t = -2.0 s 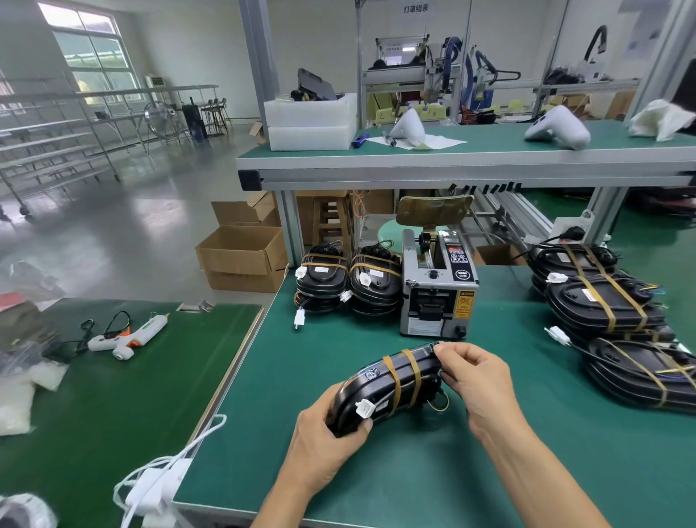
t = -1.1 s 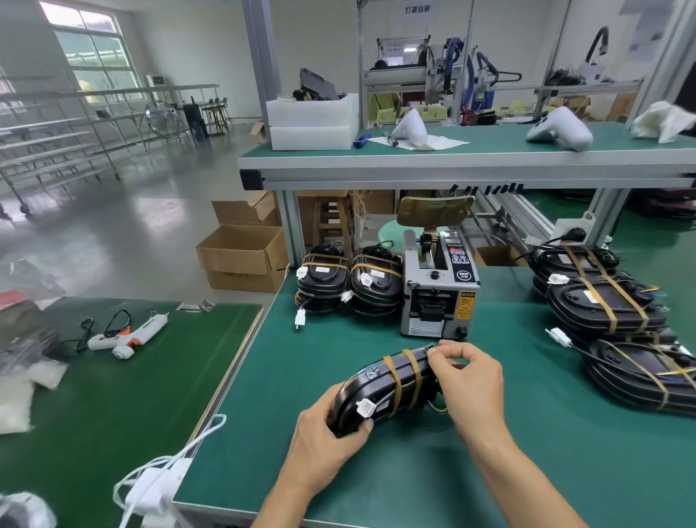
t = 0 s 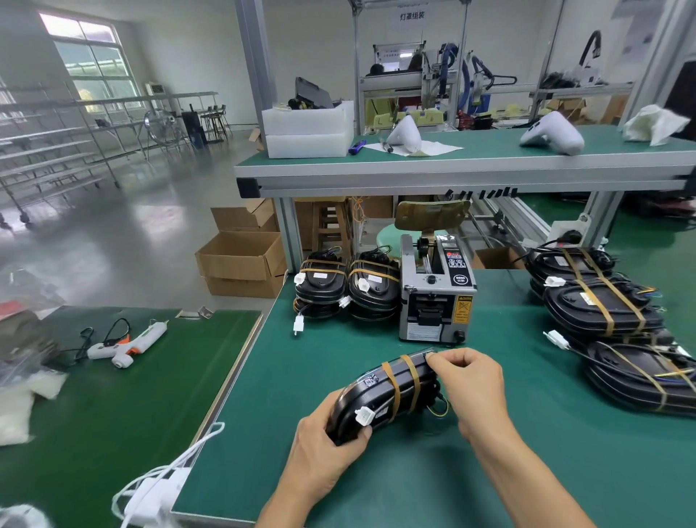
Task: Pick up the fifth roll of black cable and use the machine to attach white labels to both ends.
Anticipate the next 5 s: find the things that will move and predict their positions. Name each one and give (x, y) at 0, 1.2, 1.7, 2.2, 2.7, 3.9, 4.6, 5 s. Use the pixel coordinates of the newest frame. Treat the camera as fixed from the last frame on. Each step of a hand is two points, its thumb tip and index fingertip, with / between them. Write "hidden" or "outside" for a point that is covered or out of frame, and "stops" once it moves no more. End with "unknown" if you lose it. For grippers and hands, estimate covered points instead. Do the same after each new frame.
black cable reel with tan bands: (384, 392) (384, 392) (389, 381) (366, 379) stops
left hand: (368, 431)/(361, 391) (368, 431)/(362, 392) (381, 439)/(360, 379) (365, 419)/(358, 390) stops
right hand: (430, 357)/(434, 364) (434, 349)/(419, 350) (404, 342)/(409, 329) (434, 310)/(426, 302) (441, 317)/(440, 320) (440, 312)/(433, 308) (416, 320)/(412, 323) (395, 332)/(394, 341)

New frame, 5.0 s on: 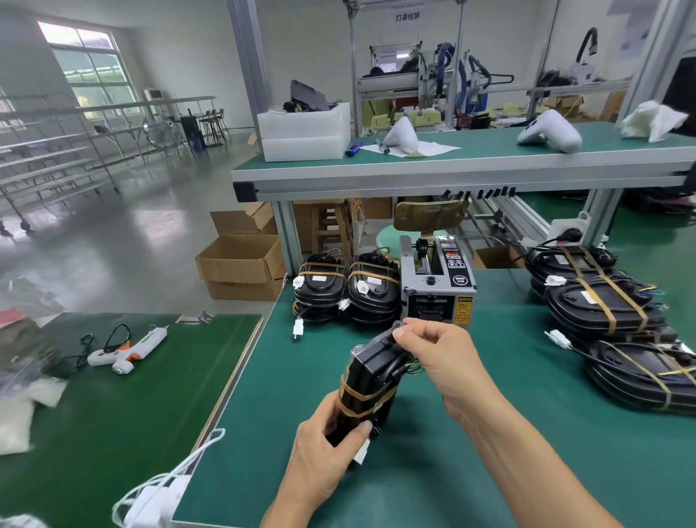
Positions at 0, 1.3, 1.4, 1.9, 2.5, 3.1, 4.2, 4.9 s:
black cable reel with tan bands: (370, 386) (370, 389) (370, 389) (370, 388) (370, 389) (367, 388) (338, 329) (370, 255)
left hand: (368, 422)/(360, 392) (368, 424)/(359, 394) (368, 424)/(359, 394) (368, 423)/(359, 391) (367, 424)/(358, 393) (368, 421)/(358, 391) (316, 336)/(337, 333) (357, 243)/(358, 263)
right hand: (395, 335)/(394, 344) (392, 336)/(387, 342) (393, 337)/(388, 343) (391, 328)/(398, 323) (402, 328)/(397, 321) (379, 339)/(396, 316) (392, 452)/(393, 431) (390, 447)/(388, 435)

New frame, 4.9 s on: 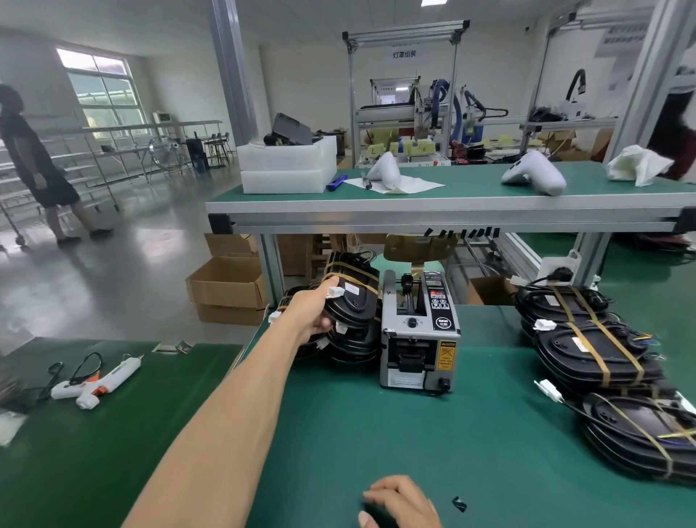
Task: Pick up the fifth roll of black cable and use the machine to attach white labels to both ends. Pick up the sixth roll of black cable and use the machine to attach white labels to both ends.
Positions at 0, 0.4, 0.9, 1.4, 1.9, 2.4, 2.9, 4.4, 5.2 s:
black cable reel with thin tan bands: (644, 435) (644, 435) (644, 435) (644, 435) (644, 435) (644, 435) (656, 434) (377, 456) (374, 463)
left hand: (337, 279)/(338, 300) (335, 284)/(335, 303) (313, 272)/(330, 299) (322, 316)/(313, 303) (324, 463)/(338, 479) (327, 461)/(335, 480) (329, 464)/(337, 483) (349, 500)/(337, 448) (346, 506)/(342, 471)
right hand: (358, 520)/(357, 504) outside/(356, 510) (356, 514)/(359, 507) (351, 519)/(359, 508) (365, 512)/(362, 505) (522, 452)/(526, 447) (609, 434)/(590, 433) (430, 449)/(395, 411) (435, 372)/(423, 371)

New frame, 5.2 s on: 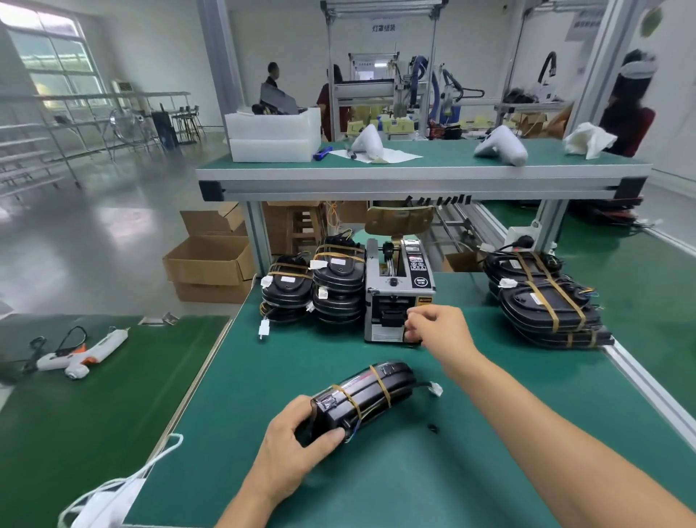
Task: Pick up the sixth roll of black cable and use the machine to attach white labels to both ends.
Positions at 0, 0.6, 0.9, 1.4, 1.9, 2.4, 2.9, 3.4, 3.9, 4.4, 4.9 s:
left hand: (339, 430)/(334, 406) (341, 431)/(340, 411) (341, 431)/(339, 414) (342, 430)/(339, 414) (341, 428)/(334, 420) (342, 430)/(331, 427) (343, 428)/(322, 433) (343, 427)/(328, 426) stops
right hand: (414, 322)/(404, 321) (402, 317)/(394, 314) (402, 311)/(399, 311) (399, 310)/(402, 314) (373, 353)/(375, 362) (335, 398)/(330, 395) (337, 403)/(334, 408) (337, 402)/(336, 413) (337, 403)/(336, 415) (339, 404)/(339, 408) (342, 393)/(348, 397)

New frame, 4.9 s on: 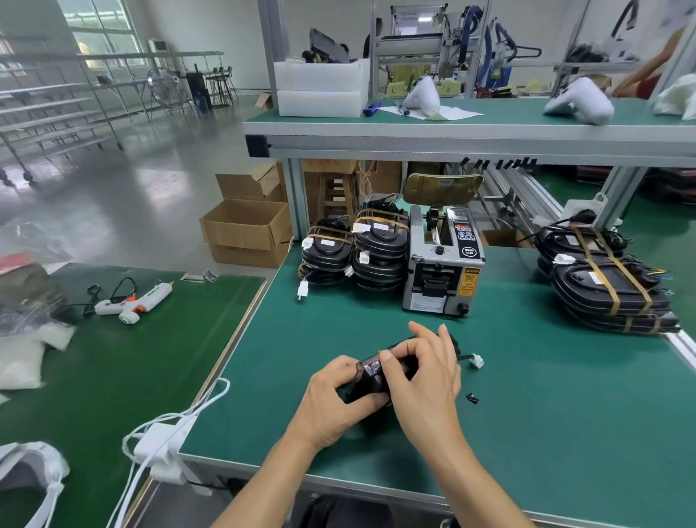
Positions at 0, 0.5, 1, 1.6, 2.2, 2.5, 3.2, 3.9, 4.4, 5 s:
right hand: (385, 355)/(392, 359) (366, 363)/(389, 360) (452, 295)/(442, 290) (439, 282)/(438, 282) (436, 278)/(447, 285) (435, 277)/(449, 285) (438, 280)/(450, 285) (442, 324)/(442, 331) (437, 330)/(435, 335) (435, 333)/(433, 343)

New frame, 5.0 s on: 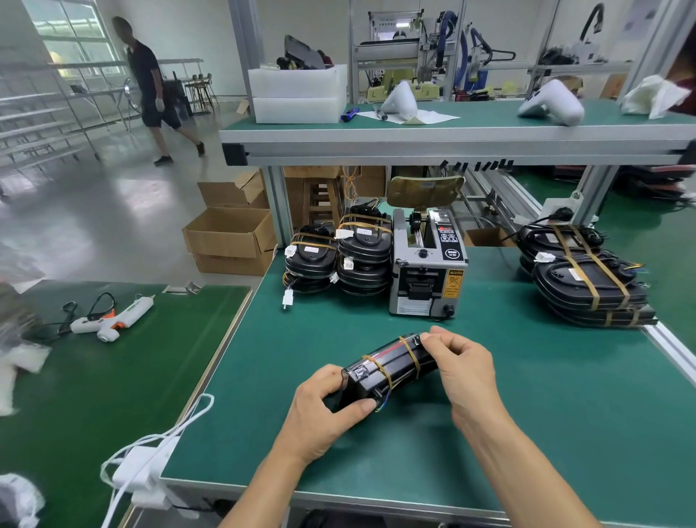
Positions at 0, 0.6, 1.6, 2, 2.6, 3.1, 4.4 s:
right hand: (421, 337)/(419, 348) (420, 338)/(419, 345) (414, 336)/(432, 333) (439, 292)/(440, 291) (432, 285)/(428, 284) (428, 281)/(437, 287) (428, 318)/(424, 317)

